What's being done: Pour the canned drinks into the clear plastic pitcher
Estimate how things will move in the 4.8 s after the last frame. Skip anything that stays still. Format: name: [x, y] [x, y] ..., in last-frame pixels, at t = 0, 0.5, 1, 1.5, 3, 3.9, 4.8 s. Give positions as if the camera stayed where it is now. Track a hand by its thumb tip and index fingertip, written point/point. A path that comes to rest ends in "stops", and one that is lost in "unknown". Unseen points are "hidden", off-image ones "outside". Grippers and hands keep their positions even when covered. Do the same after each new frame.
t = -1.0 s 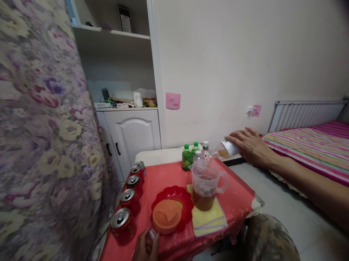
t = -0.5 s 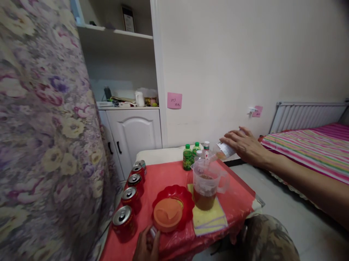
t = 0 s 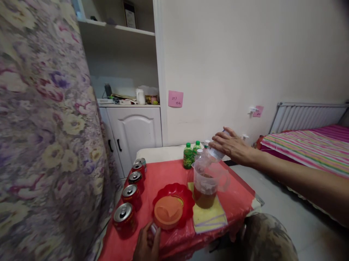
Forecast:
clear plastic bottle with white label: [215, 153] [213, 156] [221, 155] [225, 156] outside outside outside
white bottle cap: [154, 228] [151, 231] [154, 230] [155, 230] [203, 255] outside [194, 260]
left hand: [159, 229]/[153, 225] [156, 232]/[150, 227] [159, 230]/[151, 226] [161, 229]/[153, 224] [211, 259]/[205, 245] outside outside/[195, 259]
right hand: [221, 148]/[210, 145] [216, 153]/[206, 151] [226, 152]/[215, 150] [231, 151]/[219, 148] outside/[211, 250] outside/[205, 256] outside/[200, 253]

